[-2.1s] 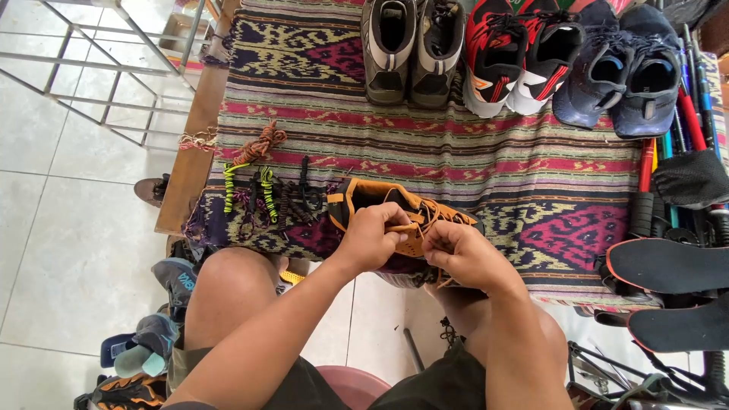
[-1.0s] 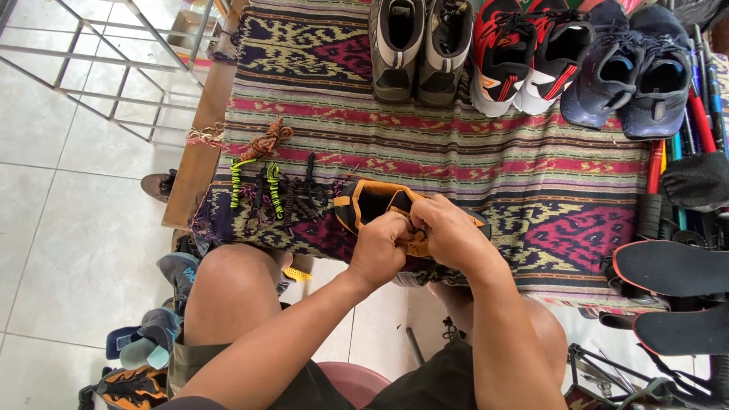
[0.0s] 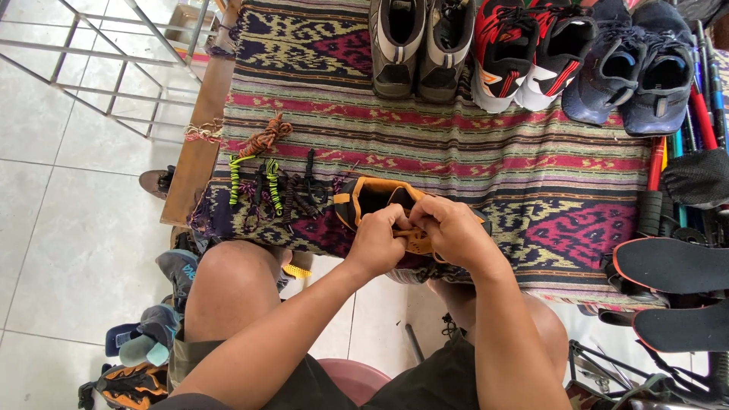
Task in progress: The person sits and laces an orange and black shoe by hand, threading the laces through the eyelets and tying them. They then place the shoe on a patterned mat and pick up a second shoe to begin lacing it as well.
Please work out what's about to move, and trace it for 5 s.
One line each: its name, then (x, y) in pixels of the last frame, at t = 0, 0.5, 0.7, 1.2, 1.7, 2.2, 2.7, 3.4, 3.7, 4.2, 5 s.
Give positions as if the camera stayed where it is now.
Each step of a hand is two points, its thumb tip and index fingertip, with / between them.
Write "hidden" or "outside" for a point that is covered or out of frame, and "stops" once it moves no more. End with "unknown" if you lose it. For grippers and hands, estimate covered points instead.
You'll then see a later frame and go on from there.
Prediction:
orange shoelace: (412, 232) (432, 210) (433, 210) (425, 216) (459, 211) (432, 228) (438, 219) (445, 211) (435, 212) (440, 221) (449, 218)
left hand: (399, 236)/(407, 230) (400, 237)/(412, 227) (400, 236)/(411, 227) (408, 238)/(410, 226) (442, 212)/(445, 216) (388, 312)/(385, 309) (412, 214)/(408, 190) (428, 202)/(428, 215) (429, 214)/(430, 215) (423, 220)/(425, 205) (421, 214)/(427, 200)
right hand: (420, 221)/(416, 220) (419, 239)/(426, 241) (416, 237)/(422, 237) (432, 228)/(426, 233) (507, 191)/(492, 189) (442, 203)/(449, 200) (449, 207)/(452, 195) (424, 244)/(417, 236) (441, 199)/(436, 198) (455, 215)/(457, 205) (438, 228)/(430, 235)

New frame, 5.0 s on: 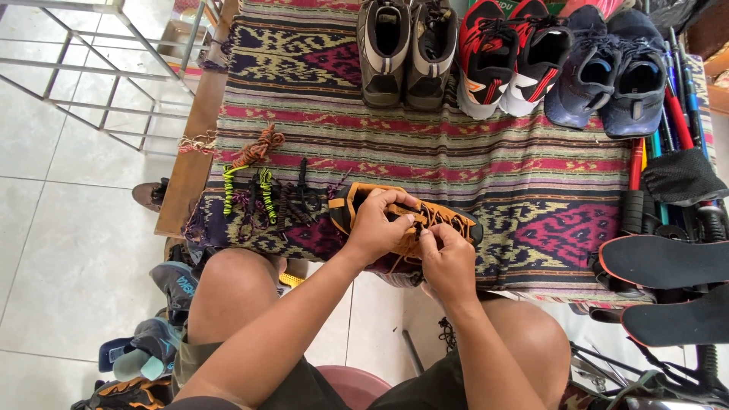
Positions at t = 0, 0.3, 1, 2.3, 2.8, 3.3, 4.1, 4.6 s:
orange shoelace: (437, 221) (436, 220) (439, 221) (418, 228) (445, 225) (434, 195) (442, 232) (418, 228)
left hand: (411, 217)/(415, 204) (410, 215)/(415, 204) (411, 219)/(418, 214) (417, 226)/(409, 221) (424, 224)/(427, 207) (426, 172)/(421, 175) (401, 214)/(402, 214) (402, 212)/(406, 208)
right hand: (427, 231)/(420, 238) (424, 233)/(418, 239) (423, 227)/(420, 234) (422, 220)/(421, 218) (505, 179)/(495, 187) (415, 211)/(410, 195) (490, 190)/(494, 179) (428, 206)/(419, 202)

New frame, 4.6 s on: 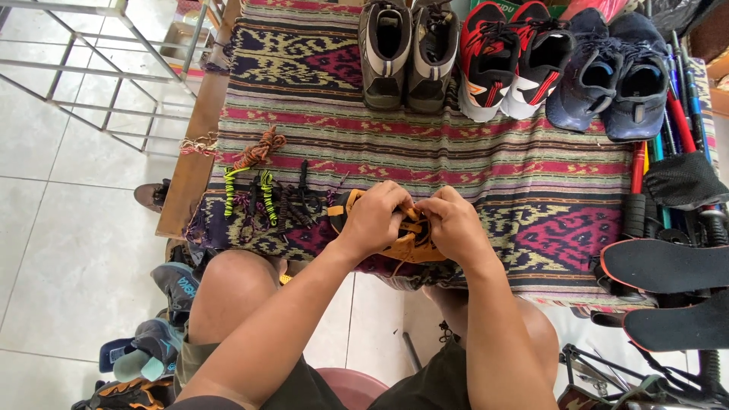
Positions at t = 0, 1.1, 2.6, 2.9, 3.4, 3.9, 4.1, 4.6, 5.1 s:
orange and black shoe: (406, 230) (421, 228) stops
orange shoelace: (418, 231) (428, 203) (440, 190) (439, 190) (439, 190) (438, 190) (438, 189) (436, 189) (430, 200)
left hand: (402, 214)/(406, 210) (407, 203)/(406, 203) (407, 214)/(413, 211) (408, 215)/(413, 208) (411, 216)/(417, 201) (413, 217)/(416, 205) (410, 213)/(418, 204) (404, 206)/(410, 205) (319, 151)/(317, 146)
right hand: (429, 208)/(419, 204) (427, 204)/(428, 204) (422, 215)/(429, 218) (421, 212)/(429, 216) (423, 216)/(429, 201) (420, 215)/(431, 209) (421, 216)/(429, 213) (417, 212)/(424, 203) (433, 222)/(443, 193)

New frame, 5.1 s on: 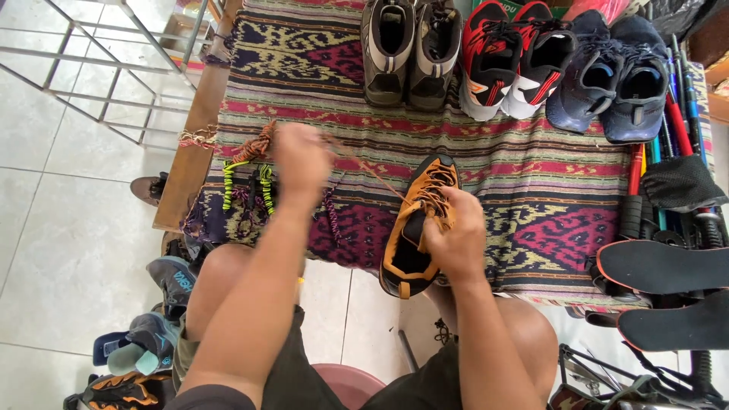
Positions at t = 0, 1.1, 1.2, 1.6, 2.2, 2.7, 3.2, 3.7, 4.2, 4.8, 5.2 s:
orange and black shoe: (419, 225) (398, 198) (398, 198) (398, 198) (396, 201) (395, 210) (399, 213) stops
orange shoelace: (428, 196) (419, 176) (414, 168) (410, 173) (410, 179) (408, 189) (413, 180) (414, 175) (415, 176) (402, 181) (411, 178)
left hand: (318, 144)/(315, 140) (398, 185)/(401, 170) (444, 229)/(465, 200) (390, 178)/(390, 171) (383, 186)/(385, 184) (375, 194)/(379, 191) (384, 198)/(387, 196) (385, 198)/(388, 197) (388, 190)/(389, 192) (242, 140)/(245, 144) (387, 190)/(394, 191)
right hand: (431, 217)/(442, 189) (476, 216)/(475, 207) (449, 219)/(449, 209) (501, 206)/(492, 205) (427, 195)/(426, 204) (452, 192)/(463, 175) (394, 204)/(390, 200) (401, 212)/(399, 196) (398, 211)/(397, 189) (438, 202)/(446, 183) (425, 197)/(426, 184)

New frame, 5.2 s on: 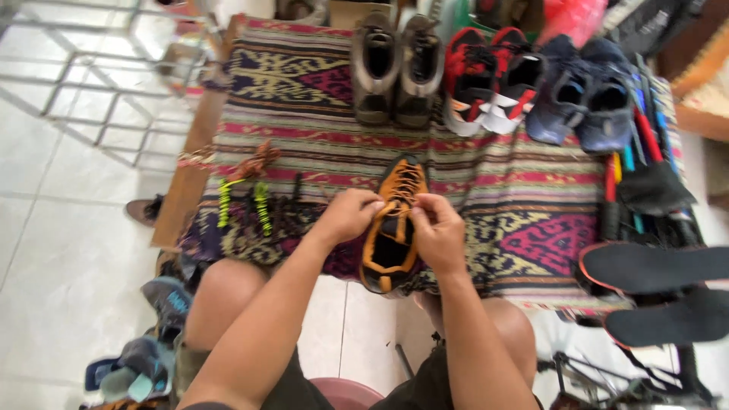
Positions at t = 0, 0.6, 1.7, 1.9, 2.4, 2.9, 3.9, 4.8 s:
orange and black shoe: (395, 225) (425, 217) (433, 218) (423, 213) (400, 211) (396, 212) stops
orange shoelace: (402, 191) (431, 190) (441, 178) (434, 175) (409, 182) (402, 185) stops
left hand: (380, 203)/(386, 204) (364, 183)/(373, 170) (415, 194)/(421, 181) (429, 203)/(434, 202) (412, 203)/(414, 205) (411, 215)/(408, 216) (410, 217)/(410, 224) (408, 217)/(406, 211)
right hand: (416, 209)/(416, 197) (375, 218)/(391, 204) (419, 201)/(414, 184) (423, 205)/(429, 189) (404, 228)/(416, 218) (413, 234)/(414, 222) (419, 226)/(414, 222) (419, 223)/(414, 222)

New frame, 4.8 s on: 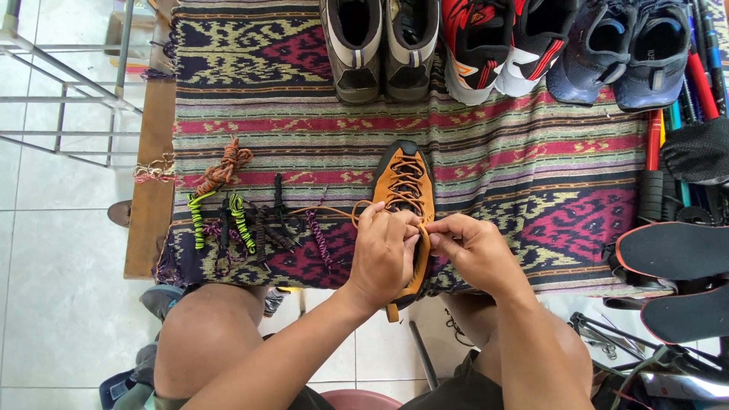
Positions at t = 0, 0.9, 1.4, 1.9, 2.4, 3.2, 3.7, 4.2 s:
left hand: (418, 232)/(416, 226) (391, 235)/(384, 194) (379, 235)/(376, 233) (356, 227)/(356, 229) (398, 179)/(399, 178) (387, 173)/(383, 183) (400, 188)/(397, 195) (390, 179)/(387, 186)
right hand: (432, 235)/(425, 233) (555, 197)/(547, 198) (435, 244)/(425, 227) (460, 252)/(447, 252) (421, 183)/(414, 179) (423, 183)/(427, 189) (422, 194)/(414, 190) (405, 191)/(405, 192)

